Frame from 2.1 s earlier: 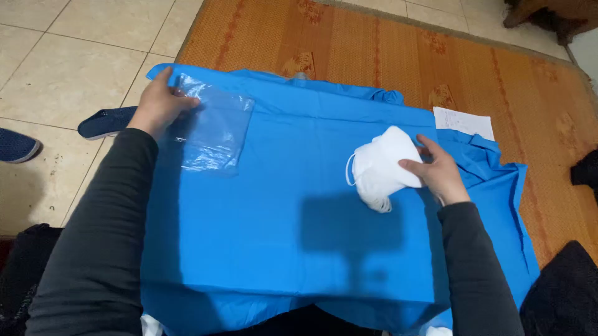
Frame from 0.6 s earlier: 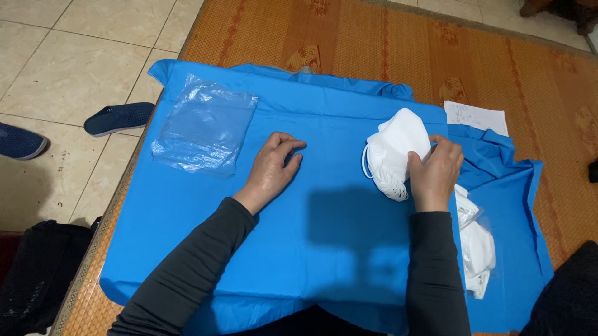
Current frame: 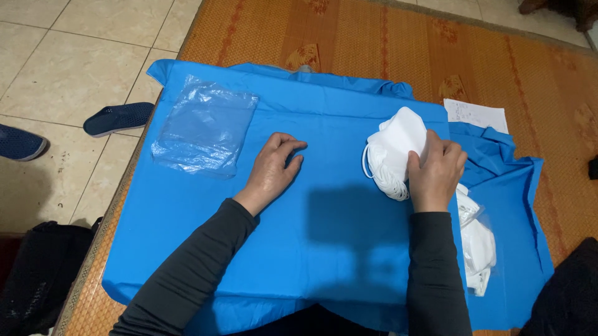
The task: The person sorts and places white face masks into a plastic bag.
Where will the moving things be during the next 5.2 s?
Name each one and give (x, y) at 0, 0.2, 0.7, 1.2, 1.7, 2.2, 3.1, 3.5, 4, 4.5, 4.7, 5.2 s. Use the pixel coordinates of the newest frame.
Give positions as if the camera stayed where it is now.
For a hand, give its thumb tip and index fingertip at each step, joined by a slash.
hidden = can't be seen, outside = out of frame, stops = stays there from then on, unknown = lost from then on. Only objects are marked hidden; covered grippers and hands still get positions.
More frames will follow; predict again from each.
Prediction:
white face mask: (400, 141) (399, 143) (348, 139) (329, 150) (327, 151) (328, 154) (328, 154) (328, 154) (328, 154) hidden hidden hidden
white face mask: hidden hidden (406, 140) (406, 140) (406, 140) (406, 140) (406, 140) (400, 143) (386, 136) (330, 145) (326, 149) (327, 151)
left hand: (301, 159)/(304, 146) (302, 159)/(305, 146) (317, 162)/(308, 123) (282, 153)/(287, 147) (277, 151)/(286, 144) (286, 156)/(286, 143) (285, 144)/(285, 140) (286, 145)/(285, 140) (303, 151)/(300, 134) (283, 142)/(287, 134) (285, 148)/(289, 142) (282, 153)/(288, 146)
right hand: (411, 157)/(431, 132) (411, 157)/(427, 133) (374, 155)/(376, 144) (350, 158)/(348, 146) (336, 166)/(342, 152) (393, 148)/(400, 135) (407, 160)/(434, 140) (409, 161)/(428, 133) (417, 148)/(421, 144) (355, 161)/(361, 139) (349, 160)/(346, 144) (352, 166)/(340, 153)

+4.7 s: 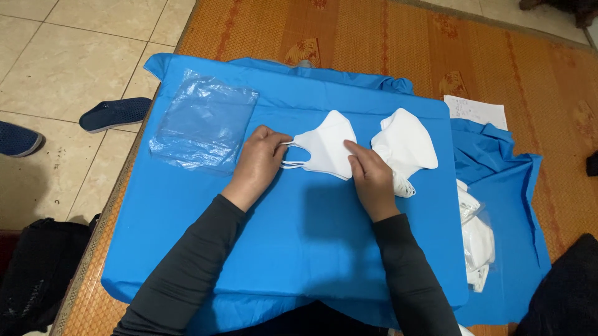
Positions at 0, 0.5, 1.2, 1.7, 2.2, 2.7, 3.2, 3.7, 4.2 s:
white face mask: (407, 140) (407, 140) (407, 140) (407, 140) (402, 140) (344, 138) (330, 147) stops
left hand: (285, 144)/(290, 138) (283, 148)/(288, 141) (293, 142)/(287, 136) (291, 139)/(287, 137) (290, 141)/(287, 137) (300, 142)/(301, 124) (288, 146)/(291, 136) (287, 149)/(290, 139) (292, 142)/(288, 134)
right hand: (351, 156)/(348, 140) (354, 163)/(341, 149) (418, 155)/(449, 137) (410, 158)/(435, 138) (424, 150)/(432, 149) (365, 158)/(374, 142) (352, 158)/(352, 142) (350, 161)/(346, 150) (424, 154)/(445, 138)

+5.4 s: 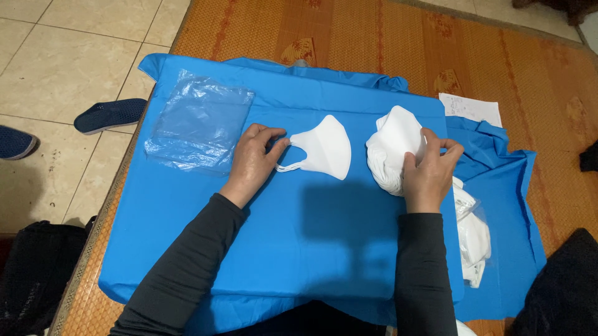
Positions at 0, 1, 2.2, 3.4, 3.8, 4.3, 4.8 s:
white face mask: (399, 139) (398, 139) (324, 145) stops
white face mask: hidden hidden (403, 139) (403, 139) (403, 139) (397, 140) (356, 147)
left hand: (287, 142)/(283, 134) (289, 143)/(284, 132) (286, 151)/(289, 138) (292, 145)/(286, 135) (292, 145)/(286, 135) (292, 145)/(285, 135) (320, 172)/(310, 125)
right hand: (407, 157)/(425, 130) (413, 154)/(425, 134) (346, 157)/(345, 141) (404, 156)/(432, 138) (403, 158)/(432, 140) (405, 156)/(421, 134) (379, 153)/(378, 141)

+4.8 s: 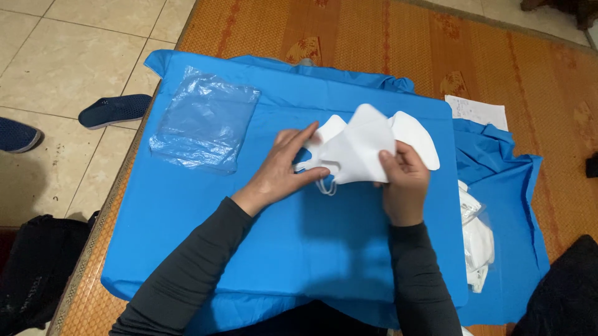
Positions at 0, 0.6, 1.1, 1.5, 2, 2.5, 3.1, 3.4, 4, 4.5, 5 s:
white face mask: (361, 147) (335, 144) (331, 146) (329, 146) (328, 146) (330, 147) (330, 147) (330, 147) hidden hidden hidden
white face mask: (415, 138) (415, 138) (415, 138) (415, 138) (415, 138) (415, 138) (406, 139) (405, 142) (347, 137) (332, 145) (329, 148)
left hand: (325, 171)/(316, 124) (290, 144)/(294, 132) (288, 147)/(292, 137) (286, 147)/(293, 138) (297, 151)/(293, 130) (293, 136)/(288, 126) (292, 137)/(288, 125) (293, 139)/(288, 127) (304, 144)/(305, 122) (292, 149)/(296, 136) (286, 150)/(291, 139)
right hand: (384, 153)/(383, 142) (356, 156)/(361, 138) (352, 154)/(350, 145) (348, 156)/(345, 145) (354, 155)/(354, 142) (408, 158)/(441, 136) (406, 159)/(435, 134) (423, 152)/(433, 145) (369, 157)/(377, 134) (351, 159)/(353, 142) (350, 162)/(345, 149)

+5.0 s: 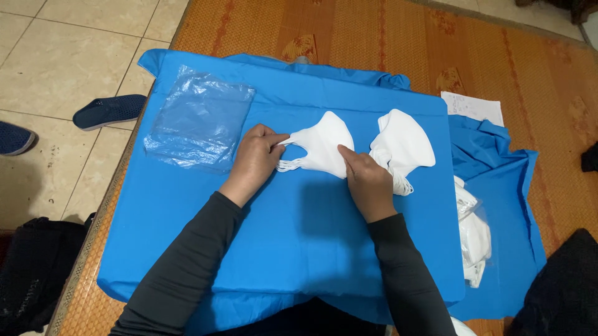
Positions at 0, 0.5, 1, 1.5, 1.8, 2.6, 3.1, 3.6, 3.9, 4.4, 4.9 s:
white face mask: (406, 140) (406, 140) (406, 140) (403, 138) (394, 130) (328, 144) stops
left hand: (283, 148)/(287, 136) (290, 138)/(286, 130) (289, 137)/(285, 130) (288, 137)/(285, 129) (305, 148)/(301, 126) (291, 147)/(292, 131) (286, 148)/(291, 136) (294, 144)/(288, 130) (294, 140)/(288, 132) (292, 141)/(288, 132) (300, 146)/(294, 127)
right hand: (346, 160)/(342, 147) (414, 154)/(439, 133) (408, 159)/(434, 138) (428, 146)/(433, 145) (412, 153)/(420, 142) (350, 160)/(353, 139) (349, 160)/(345, 147) (406, 146)/(410, 132) (409, 157)/(443, 138) (407, 157)/(434, 140) (423, 147)/(426, 143)

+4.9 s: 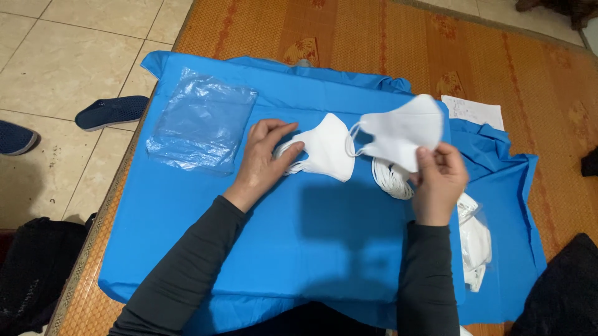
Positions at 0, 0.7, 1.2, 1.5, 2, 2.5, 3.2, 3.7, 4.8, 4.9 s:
white face mask: (405, 133) (331, 141) (327, 146) (326, 145) (328, 147) (328, 147) (328, 147) (328, 147) hidden hidden
white face mask: hidden (407, 142) (407, 142) (407, 142) (407, 142) (407, 142) (407, 142) (402, 143) (330, 141) (328, 143)
left hand: (300, 148)/(295, 129) (288, 142)/(293, 129) (288, 152)/(291, 136) (285, 150)/(291, 138) (295, 153)/(289, 136) (294, 146)/(288, 135) (295, 146)/(288, 136) (295, 148)/(287, 134) (290, 146)/(292, 132) (289, 149)/(291, 135)
right hand: (422, 149)/(426, 145) (353, 156)/(359, 135) (347, 158)/(343, 145) (349, 161)/(342, 145) (378, 151)/(380, 136) (409, 161)/(435, 141) (407, 161)/(435, 136) (412, 162)/(427, 142) (348, 160)/(356, 135) (347, 160)/(351, 139)

